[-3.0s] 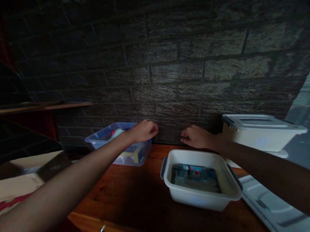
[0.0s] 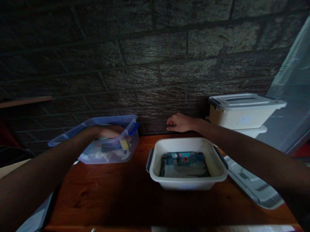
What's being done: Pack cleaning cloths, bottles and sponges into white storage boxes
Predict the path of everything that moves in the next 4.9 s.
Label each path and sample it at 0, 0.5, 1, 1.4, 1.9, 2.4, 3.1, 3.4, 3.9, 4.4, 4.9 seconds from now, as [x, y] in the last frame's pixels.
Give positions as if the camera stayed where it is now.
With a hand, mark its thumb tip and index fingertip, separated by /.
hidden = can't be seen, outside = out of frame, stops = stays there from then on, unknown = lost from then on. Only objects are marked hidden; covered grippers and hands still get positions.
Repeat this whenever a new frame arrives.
yellow and green sponge: [125, 144] [144, 106] [183, 112] [179, 112] [182, 114] [180, 111] [183, 111] stops
left hand: [125, 140]/[125, 138] [138, 106]/[142, 99] [181, 124]/[180, 103] [176, 116]/[176, 108] [182, 119]/[178, 104] [182, 117]/[177, 112] [177, 112]/[181, 114] [177, 112]/[178, 114] [180, 115]/[178, 106] [182, 119]/[179, 104] [179, 115]/[179, 104]
right hand: [169, 129]/[169, 129] [180, 110]/[176, 110] [187, 114]/[181, 105] [184, 122]/[178, 105] [187, 108]/[179, 106] [184, 117]/[180, 104] [190, 111]/[181, 105] [193, 108]/[183, 101] [189, 117]/[184, 100] [188, 119]/[184, 101] [189, 115]/[183, 98]

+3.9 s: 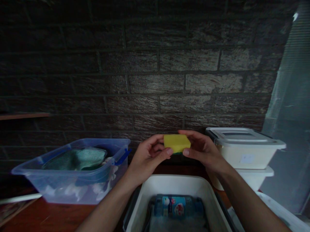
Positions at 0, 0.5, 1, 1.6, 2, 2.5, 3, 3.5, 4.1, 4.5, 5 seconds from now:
yellow and green sponge: [177, 144] [179, 145] [178, 146] [179, 145] [180, 145] [183, 151] [179, 147] [172, 145] [171, 145] [175, 149] [175, 151]
left hand: [174, 151]/[173, 139] [176, 156]/[174, 137] [173, 151]/[174, 137] [173, 151]/[172, 135] [176, 157]/[176, 139] [174, 153]/[173, 143] [177, 155]/[174, 139] [165, 142]/[170, 135] [169, 147]/[164, 141] [177, 160]/[172, 140] [174, 165]/[170, 142]
right hand: [184, 154]/[180, 133] [183, 157]/[180, 134] [184, 152]/[179, 131] [185, 150]/[179, 132] [184, 150]/[179, 136] [190, 153]/[180, 139] [183, 152]/[179, 137] [180, 155]/[175, 140] [182, 147]/[176, 136] [179, 160]/[174, 139] [178, 162]/[172, 142]

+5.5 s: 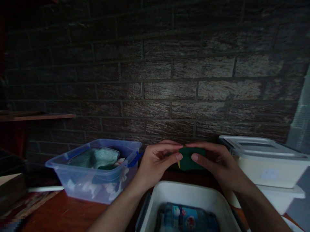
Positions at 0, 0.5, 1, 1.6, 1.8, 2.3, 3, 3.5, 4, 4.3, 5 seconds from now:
yellow and green sponge: [191, 159] [192, 161] [193, 166] [192, 158] [192, 157] [192, 159] [193, 158] [192, 155] [193, 160] [188, 155] [189, 157]
left hand: [183, 157]/[183, 149] [189, 176]/[186, 151] [185, 168]/[185, 156] [189, 167]/[185, 148] [191, 171]/[185, 147] [184, 155]/[186, 152] [190, 175]/[188, 150] [190, 168]/[185, 147] [186, 160]/[186, 149] [182, 155]/[181, 146] [185, 159]/[183, 147]
right hand: [193, 159]/[188, 147] [193, 155]/[188, 149] [191, 160]/[186, 150] [191, 155]/[187, 147] [192, 154]/[187, 147] [186, 168]/[183, 149] [189, 168]/[185, 148] [191, 162]/[186, 146] [194, 151]/[186, 148] [189, 170]/[185, 145] [192, 160]/[185, 147]

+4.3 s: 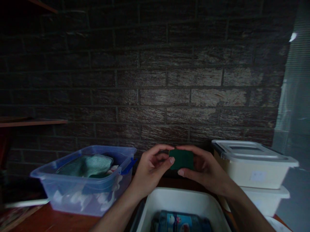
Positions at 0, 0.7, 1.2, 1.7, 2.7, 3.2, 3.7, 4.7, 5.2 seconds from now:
yellow and green sponge: [181, 160] [181, 162] [182, 164] [179, 160] [178, 157] [176, 158] [179, 152] [180, 160] [180, 165]
left hand: [175, 160]/[174, 151] [178, 164]/[176, 152] [178, 165]/[177, 153] [175, 159]/[174, 149] [175, 158]/[175, 142] [171, 152]/[172, 144] [174, 159]/[171, 149] [179, 164]/[177, 150] [174, 153]/[177, 169]
right hand: [182, 175]/[178, 150] [184, 164]/[178, 152] [186, 160]/[177, 153] [183, 176]/[178, 151] [190, 166]/[183, 150] [188, 163]/[184, 154] [184, 167]/[184, 142] [187, 160]/[180, 147] [185, 155]/[179, 165]

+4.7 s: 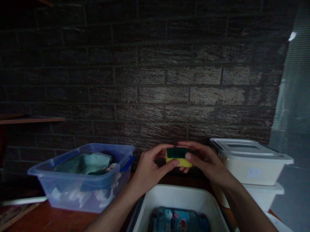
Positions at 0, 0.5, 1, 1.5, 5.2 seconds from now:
yellow and green sponge: [178, 157] [178, 163] [184, 176] [181, 221] outside
left hand: [177, 161]/[175, 148] [172, 151]/[175, 166] [178, 180]/[178, 165] outside/[179, 217] outside
right hand: [185, 157]/[178, 145] [183, 152]/[177, 162] [191, 186]/[179, 170] outside/[185, 224] outside

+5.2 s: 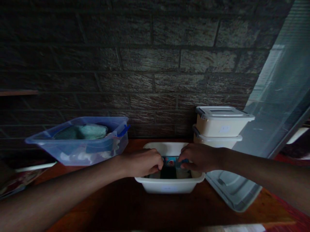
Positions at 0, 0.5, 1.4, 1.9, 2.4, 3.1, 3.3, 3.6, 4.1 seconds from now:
left hand: [156, 170]/[158, 175] [157, 158]/[159, 163] [157, 161]/[154, 169] unknown
right hand: [183, 167]/[179, 167] [189, 162]/[185, 163] [185, 161]/[179, 163] [190, 157]/[184, 141] [189, 155]/[183, 143] [188, 154]/[182, 143] stops

